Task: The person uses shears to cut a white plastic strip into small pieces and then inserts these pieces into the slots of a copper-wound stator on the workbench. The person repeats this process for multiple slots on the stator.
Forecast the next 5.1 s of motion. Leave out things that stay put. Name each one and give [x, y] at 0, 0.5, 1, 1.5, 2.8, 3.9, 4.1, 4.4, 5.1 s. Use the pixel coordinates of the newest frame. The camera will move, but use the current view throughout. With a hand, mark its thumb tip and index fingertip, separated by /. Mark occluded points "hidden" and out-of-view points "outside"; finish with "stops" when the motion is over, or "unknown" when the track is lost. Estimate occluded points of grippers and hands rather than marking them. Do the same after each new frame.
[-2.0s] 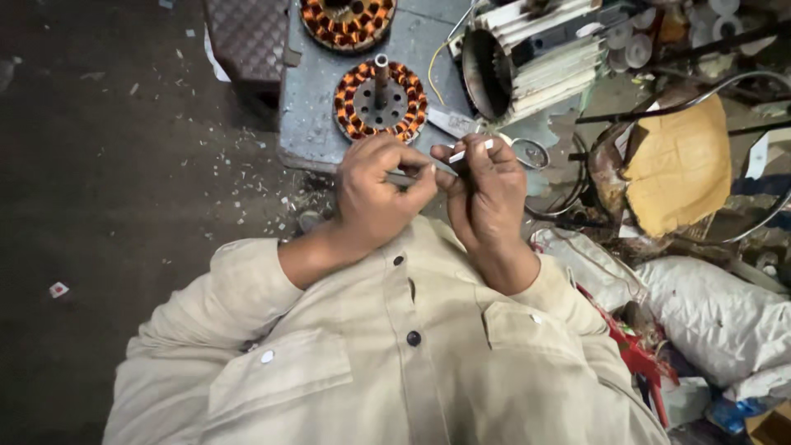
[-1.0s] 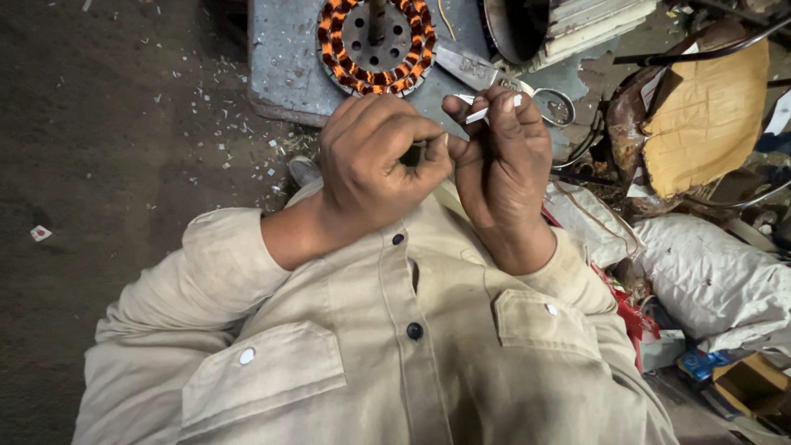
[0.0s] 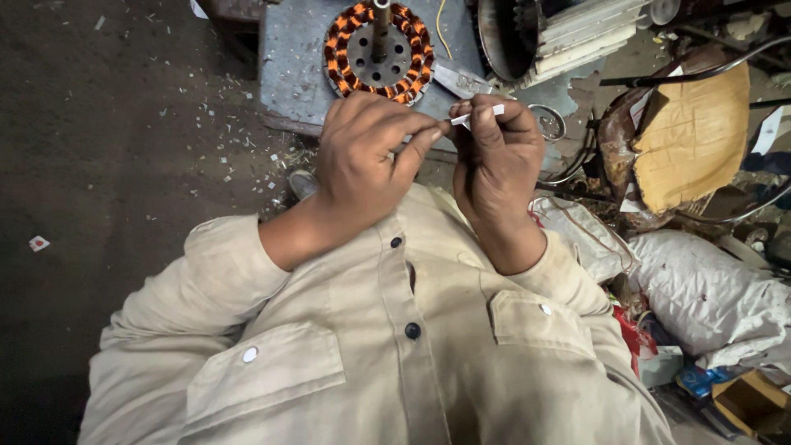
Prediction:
small white plastic strip: [477, 115] [469, 113] [454, 105] [451, 83] [426, 81] [457, 71] [435, 80] hidden hidden
left hand: [437, 134]/[429, 124] [431, 129]/[425, 121] [431, 125]/[422, 101] [421, 86]/[417, 81] [414, 63]/[414, 56] [376, 119]/[364, 81] [403, 112]/[396, 86] [423, 52]/[419, 46] [411, 86]/[396, 50]
right hand: [485, 111]/[482, 109] [479, 110]/[475, 106] [456, 103]/[461, 101] [435, 94]/[449, 83] [411, 89]/[414, 71] [452, 78]/[456, 58] [436, 90]/[434, 70] [421, 86]/[425, 70] [439, 77]/[438, 61]

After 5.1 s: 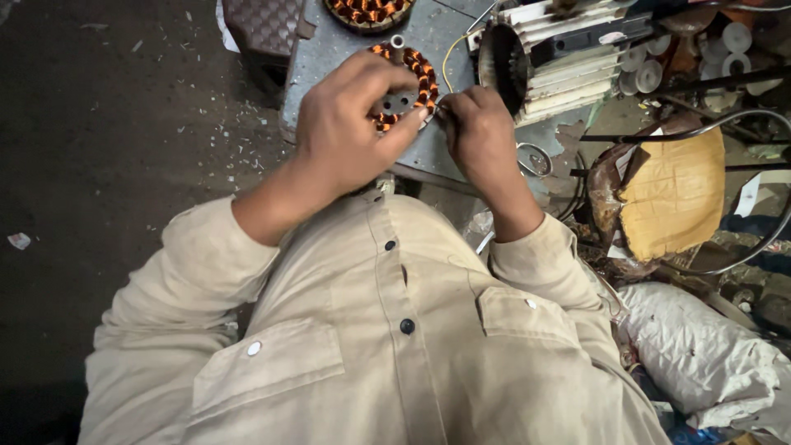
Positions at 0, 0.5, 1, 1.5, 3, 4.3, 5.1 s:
small white plastic strip: hidden hidden hidden hidden [479, 86] [492, 98] [480, 98]
left hand: [420, 116]/[410, 84] [411, 158]/[402, 153] [419, 117]/[413, 110] [430, 65]/[424, 53] [455, 113]/[456, 81] [455, 118]/[453, 105] [440, 117]/[438, 105]
right hand: [444, 116]/[444, 102] [432, 112]/[434, 105] [474, 113]/[467, 105] [413, 117]/[418, 103] [469, 91]/[473, 85] [508, 95]/[499, 80] [487, 97]/[485, 83]

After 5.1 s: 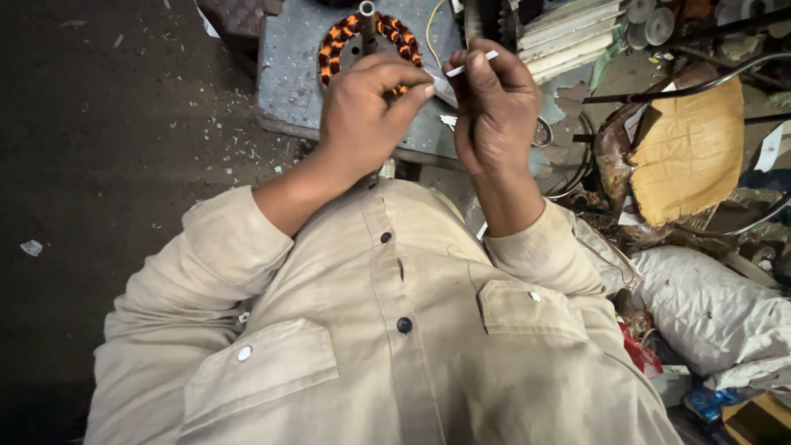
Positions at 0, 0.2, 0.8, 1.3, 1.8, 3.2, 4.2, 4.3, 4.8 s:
small white plastic strip: [471, 64] [463, 61] hidden hidden hidden [422, 96] [413, 91] [422, 91] [475, 89]
left hand: [428, 89]/[425, 76] [430, 87]/[423, 68] [441, 83]/[440, 55] [436, 58]/[431, 49] [429, 44]/[422, 35] [419, 27]/[412, 23] [374, 118]/[365, 113] [379, 132]/[369, 126] [438, 109]/[439, 94]
right hand: [478, 62]/[475, 47] [470, 58]/[468, 44] [426, 80]/[433, 69] [419, 84]/[425, 68] [416, 71]/[419, 54] [415, 109]/[427, 87] [408, 100]/[414, 87] [418, 99]/[422, 90] [468, 91]/[471, 85]

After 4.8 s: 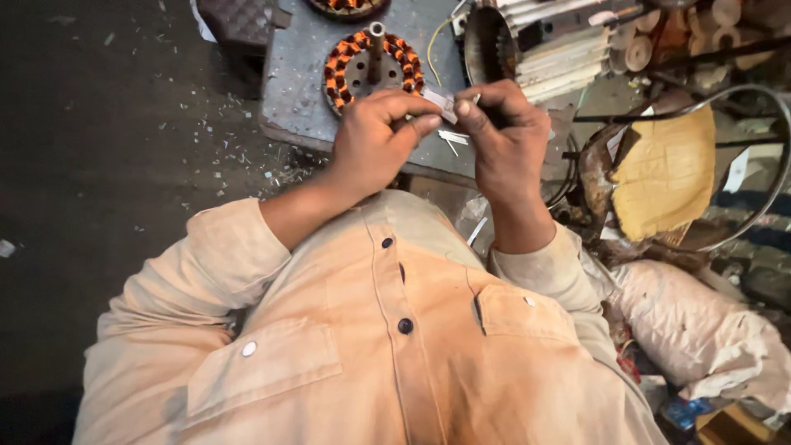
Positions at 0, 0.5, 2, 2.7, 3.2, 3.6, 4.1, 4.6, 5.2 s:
small white plastic strip: [471, 103] [487, 101] [469, 111] [485, 92] [486, 93] [487, 93] [486, 92] [473, 98] [470, 90]
left hand: [436, 121]/[436, 106] [439, 130]/[437, 125] [438, 120]/[433, 116] [437, 122]/[433, 120] [438, 121]/[436, 119] [439, 121]/[436, 119] [439, 122]/[437, 119] [442, 120]/[441, 108] [432, 117]/[431, 103]
right hand: [464, 104]/[467, 99] [501, 95]/[490, 86] [468, 108]/[464, 100] [500, 83]/[488, 74] [497, 85]/[487, 76] [501, 85]/[489, 75] [498, 85]/[486, 74] [482, 91]/[477, 81] [475, 86]/[472, 74]

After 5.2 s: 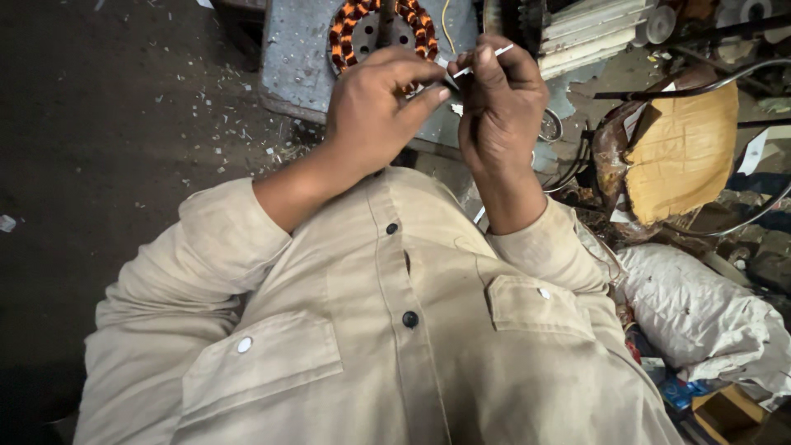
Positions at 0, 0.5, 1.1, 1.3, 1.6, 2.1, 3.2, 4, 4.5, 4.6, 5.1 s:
small white plastic strip: [483, 61] [473, 62] hidden hidden hidden [471, 75] [448, 42] [454, 67] [466, 72] [473, 64] [494, 59]
left hand: [441, 92]/[440, 76] [435, 92]/[430, 79] [447, 72]/[445, 59] [450, 69]/[442, 60] [457, 63]/[452, 46] [393, 83]/[400, 65] [441, 19]/[437, 11] [453, 36]/[451, 24] [439, 82]/[443, 58] [443, 80]/[443, 66] [445, 84]/[442, 73]
right hand: [489, 56]/[486, 43] [473, 58]/[473, 47] [429, 89]/[436, 72] [433, 87]/[443, 74] [436, 75]/[444, 62] [455, 86]/[463, 68] [440, 56]/[452, 43] [440, 72]/[454, 62] [450, 75]/[459, 67] [459, 66]/[466, 59] [494, 59]/[488, 41]

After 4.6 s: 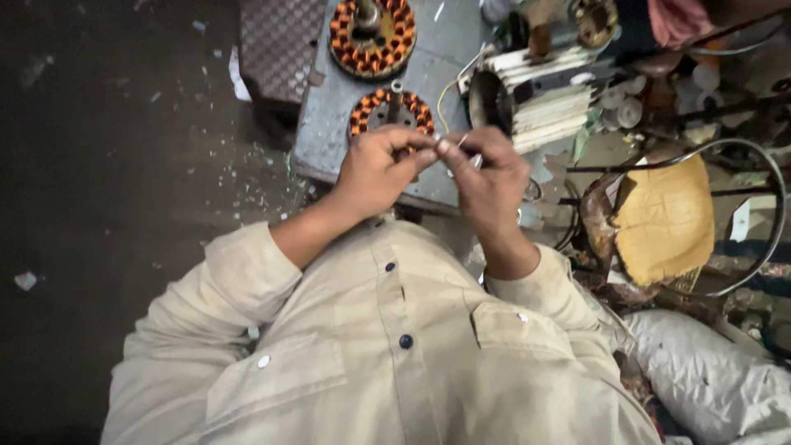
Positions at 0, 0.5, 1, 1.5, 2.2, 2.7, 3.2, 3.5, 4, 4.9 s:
small white plastic strip: [459, 142] [476, 138] [438, 141] [469, 116] [430, 143] [452, 139] [437, 161] [486, 155] [477, 162] [473, 158]
left hand: [435, 155]/[434, 144] [436, 158]/[433, 149] [419, 138]/[419, 131] [386, 140]/[383, 137] [423, 131]/[419, 126] [398, 167]/[378, 104] [420, 170]/[428, 150] [428, 172]/[431, 165] [431, 186]/[431, 180] [431, 185]/[427, 180]
right hand: [447, 144]/[453, 138] [476, 138]/[470, 124] [424, 152]/[429, 137] [451, 123]/[455, 121] [422, 149]/[428, 137] [436, 144]/[440, 139] [422, 166]/[429, 158] [477, 154]/[478, 153] [485, 158]/[473, 151] [478, 155]/[466, 145]

